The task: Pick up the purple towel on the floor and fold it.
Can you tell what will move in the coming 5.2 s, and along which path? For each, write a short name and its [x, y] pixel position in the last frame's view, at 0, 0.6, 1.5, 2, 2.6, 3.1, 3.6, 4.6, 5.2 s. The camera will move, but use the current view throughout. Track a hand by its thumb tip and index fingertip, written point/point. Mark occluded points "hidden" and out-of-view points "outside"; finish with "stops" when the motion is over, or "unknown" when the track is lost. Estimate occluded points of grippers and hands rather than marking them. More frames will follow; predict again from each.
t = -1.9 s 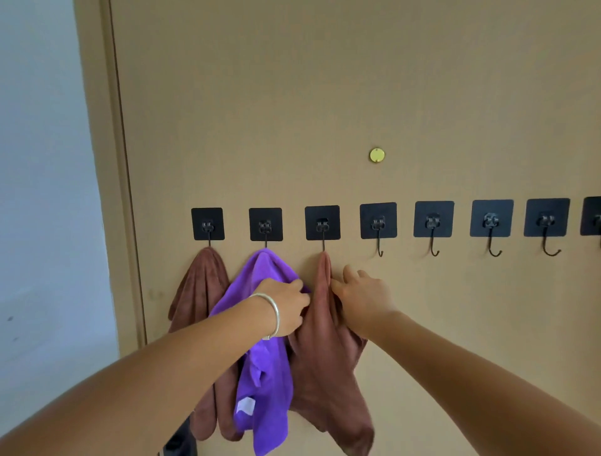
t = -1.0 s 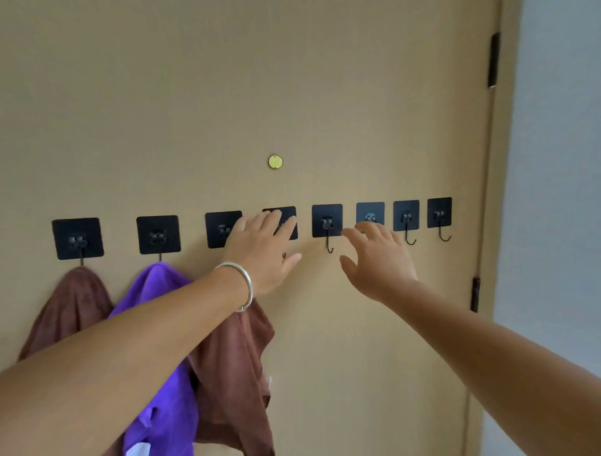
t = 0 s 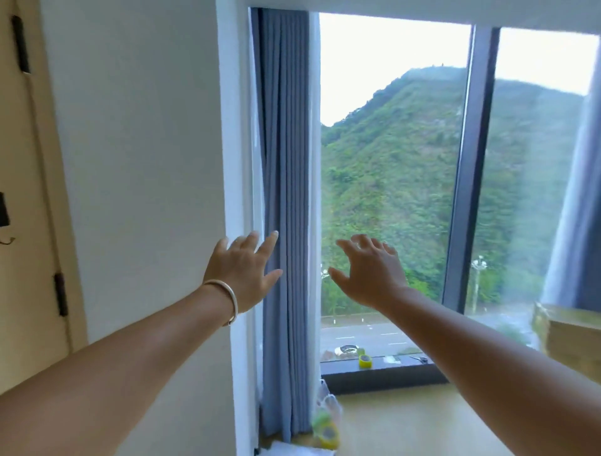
left hand: [280, 267]/[273, 227] outside outside outside outside outside outside outside [590, 303]/[573, 294]
right hand: [329, 268]/[339, 242] outside outside outside outside outside outside outside outside/[598, 297]

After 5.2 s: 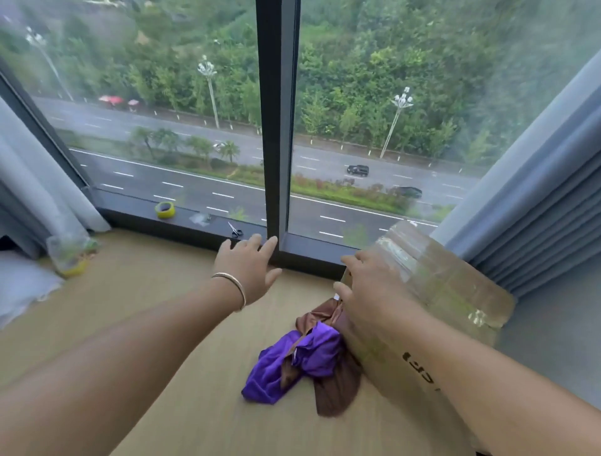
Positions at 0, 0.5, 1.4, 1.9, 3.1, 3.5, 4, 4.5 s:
purple towel: [269, 371] [269, 371] [273, 372] [178, 383] outside outside outside outside
left hand: [280, 265]/[274, 232] [275, 367]/[271, 348] [253, 395]/[248, 394] [173, 393]/[174, 387] outside outside outside outside
right hand: [336, 280]/[342, 258] [313, 369]/[316, 355] [275, 397]/[276, 387] [220, 373]/[221, 361] [224, 447]/[218, 437] [213, 455]/[198, 440] outside outside

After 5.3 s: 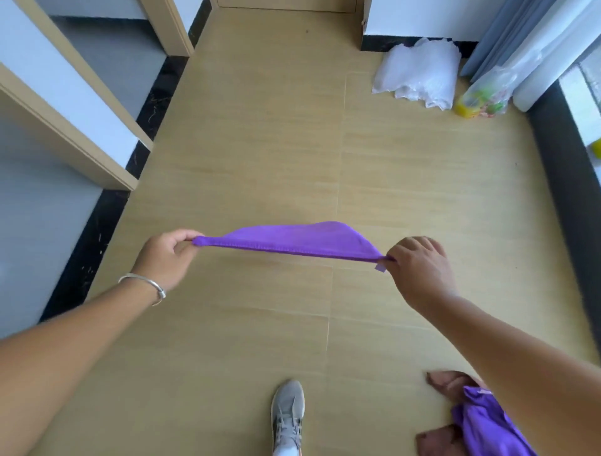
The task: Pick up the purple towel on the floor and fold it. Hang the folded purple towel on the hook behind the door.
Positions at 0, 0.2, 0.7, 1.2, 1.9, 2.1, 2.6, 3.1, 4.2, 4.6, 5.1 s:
purple towel: [296, 241] [301, 308] [300, 388] [297, 364] [299, 342] [294, 322] [295, 329] [295, 368] hidden hidden hidden
left hand: [198, 243]/[205, 242] [209, 350]/[214, 347] [232, 454]/[236, 453] [246, 329]/[247, 329] [281, 371]/[280, 347] [279, 342]/[276, 320] [256, 373]/[261, 364] [243, 364]/[249, 353] unknown
right hand: [384, 261]/[388, 266] [391, 354]/[392, 352] outside [348, 321]/[351, 320] [315, 366]/[312, 345] [310, 343]/[309, 323] [322, 375]/[315, 364] [342, 361]/[345, 360] unknown

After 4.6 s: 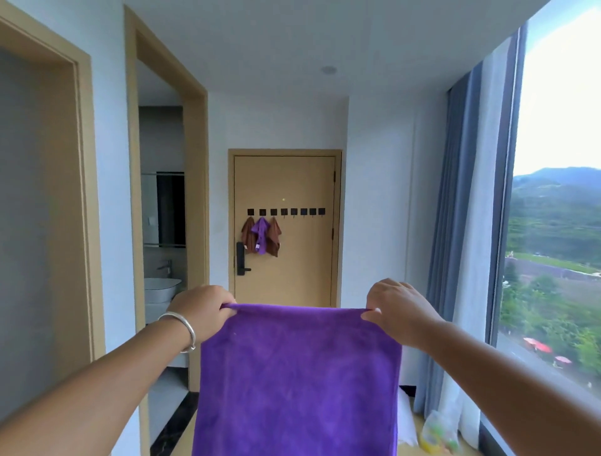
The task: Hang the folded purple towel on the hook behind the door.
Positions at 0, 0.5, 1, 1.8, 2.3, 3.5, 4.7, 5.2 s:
purple towel: [299, 381] [309, 302] [304, 276] [289, 252] [290, 244] [277, 230] stops
left hand: [235, 303]/[227, 320] [259, 265]/[254, 275] [270, 251]/[267, 258] [267, 237]/[266, 241] [270, 230]/[268, 233] [262, 221]/[268, 219] [282, 226]/[280, 225] [276, 221]/[277, 221]
right hand: [360, 308]/[366, 309] [342, 264]/[345, 266] [330, 251]/[334, 254] [307, 236]/[311, 238] [305, 229]/[307, 231] [294, 219]/[290, 219] [288, 223]/[286, 221] [289, 222]/[289, 223]

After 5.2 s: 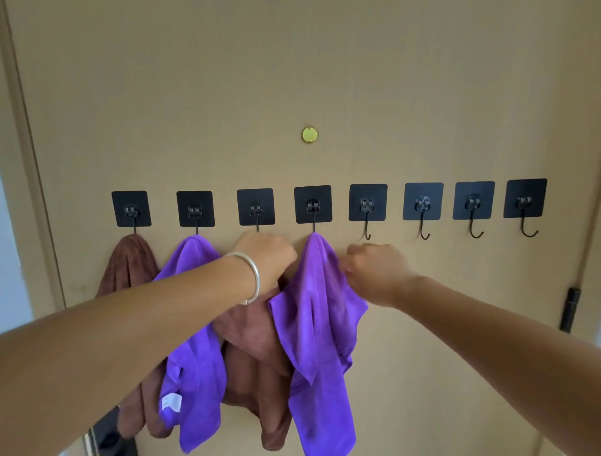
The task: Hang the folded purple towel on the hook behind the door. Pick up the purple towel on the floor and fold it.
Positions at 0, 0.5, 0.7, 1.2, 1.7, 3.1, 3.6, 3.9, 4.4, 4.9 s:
left hand: [274, 263]/[282, 260] [386, 230]/[382, 186] [438, 224]/[437, 177] outside unknown
right hand: [348, 265]/[345, 269] [429, 226]/[429, 200] [499, 231]/[506, 200] outside unknown

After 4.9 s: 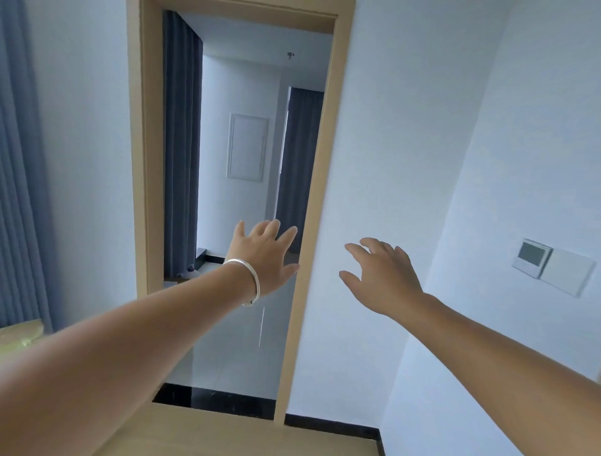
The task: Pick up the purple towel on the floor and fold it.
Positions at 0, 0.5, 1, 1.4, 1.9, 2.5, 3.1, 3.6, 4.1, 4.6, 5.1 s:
left hand: [300, 259]/[295, 221] [190, 249]/[181, 224] [55, 280]/[23, 259] outside outside outside outside outside outside outside outside
right hand: [343, 269]/[347, 244] [226, 242]/[227, 228] [102, 260]/[93, 246] [5, 332]/outside outside outside outside outside outside outside outside

